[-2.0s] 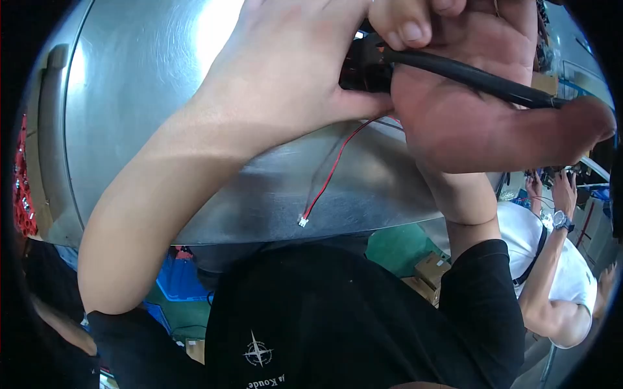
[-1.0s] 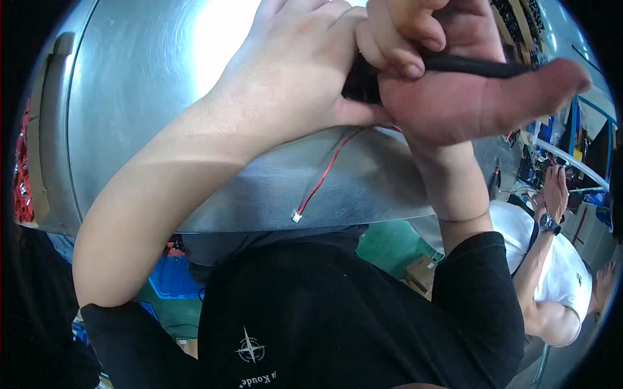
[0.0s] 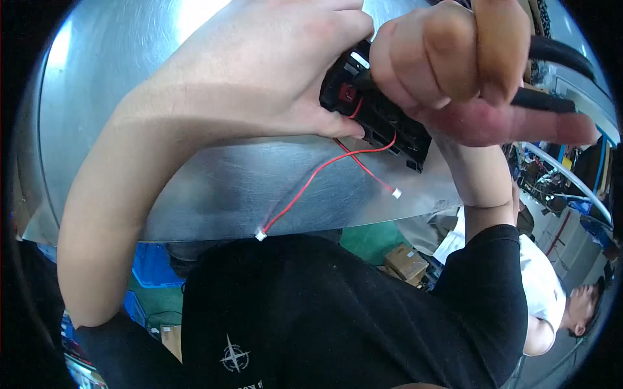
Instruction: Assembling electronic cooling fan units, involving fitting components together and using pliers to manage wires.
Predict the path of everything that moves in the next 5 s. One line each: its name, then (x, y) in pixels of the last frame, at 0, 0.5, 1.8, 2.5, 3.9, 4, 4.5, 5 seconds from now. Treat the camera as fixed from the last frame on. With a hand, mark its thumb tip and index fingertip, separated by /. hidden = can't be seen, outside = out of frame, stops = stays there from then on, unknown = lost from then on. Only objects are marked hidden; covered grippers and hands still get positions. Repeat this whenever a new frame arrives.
black dual-fan unit with red wires: (372, 107) (374, 102) (356, 60) (354, 55) (312, 87) (313, 88) (321, 78) (331, 65)
black-handled cutting pliers: (521, 83) (554, 28) (463, 126) (448, 75) (407, 21) (398, 23) (380, 35) (493, 102)
left hand: (358, 131)/(333, 49) (347, 120)/(335, 40) (353, 83)/(365, 21) (369, 81)/(314, 31) (359, 37)/(363, 16) (354, 36)/(356, 18) (323, 121)/(345, 36) (333, 95)/(341, 27)

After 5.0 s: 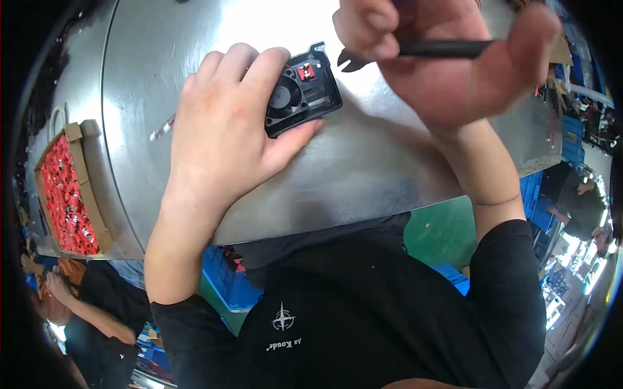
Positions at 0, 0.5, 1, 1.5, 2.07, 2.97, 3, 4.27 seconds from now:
black dual-fan unit with red wires: (290, 95) (299, 98) (306, 104) (308, 107) (307, 106) (311, 111) (314, 111) (263, 104)
black-handled cutting pliers: (419, 49) (344, 71) (364, 75) (339, 89) (336, 91) (342, 89) (339, 98) hidden
left hand: (306, 121)/(281, 59) (303, 123)/(285, 66) (306, 129)/(297, 67) (301, 131)/(297, 82) (303, 130)/(298, 75) (315, 137)/(315, 83) (311, 134)/(307, 79) (278, 117)/(265, 51)

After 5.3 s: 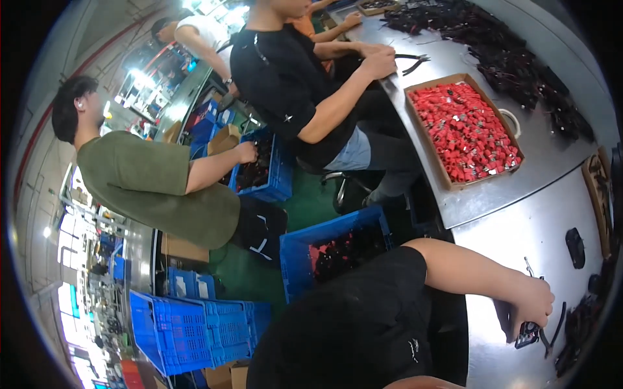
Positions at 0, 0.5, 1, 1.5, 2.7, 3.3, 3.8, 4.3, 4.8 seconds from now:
black dual-fan unit with red wires: (527, 333) (526, 334) (525, 333) (525, 331) (526, 330) (526, 312) (525, 311) (524, 309) (512, 313)
left hand: (511, 341)/(531, 323) (507, 339)/(529, 322) (507, 337)/(530, 320) (506, 337)/(530, 319) (507, 336)/(531, 319) (512, 320)/(535, 309) unknown
right hand: outside (435, 383)/(431, 386) (438, 369)/(433, 369) (457, 358)/(451, 355) (498, 325)/(493, 316) outside outside (407, 374)/(399, 370) (403, 380)/(394, 381)

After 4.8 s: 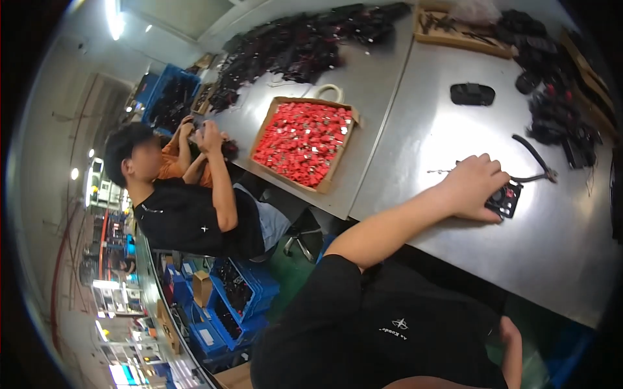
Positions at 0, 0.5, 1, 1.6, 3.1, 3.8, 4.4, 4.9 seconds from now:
black dual-fan unit with red wires: (500, 197) (518, 196) (513, 196) (490, 180) (492, 181) (493, 182) (497, 185) (492, 179)
black smartphone: hidden hidden hidden hidden hidden hidden (497, 304) (527, 351)
left hand: (492, 220)/(498, 183) (505, 218)/(513, 179) (504, 219)/(513, 181) (482, 192)/(496, 160) (485, 195)/(499, 163) (486, 197)/(499, 164) (492, 202)/(503, 167) (488, 194)/(499, 161)
right hand: (499, 316)/(493, 324) (488, 338)/(491, 331) (486, 334)/(496, 322) (481, 325)/(494, 310) (497, 317)/(491, 311) (497, 279)/(498, 274) (483, 316)/(484, 316) (539, 340)/(538, 339)

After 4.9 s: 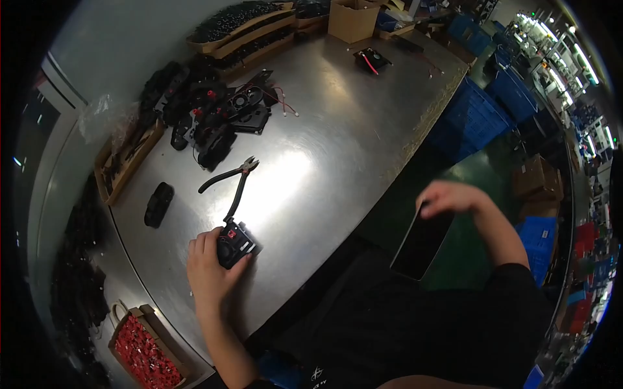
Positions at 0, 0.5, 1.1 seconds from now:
black smartphone: (422, 241) (332, 74) (332, 74)
right hand: (420, 215)/(420, 213) (387, 133)/(375, 150) (385, 246)/(392, 246)

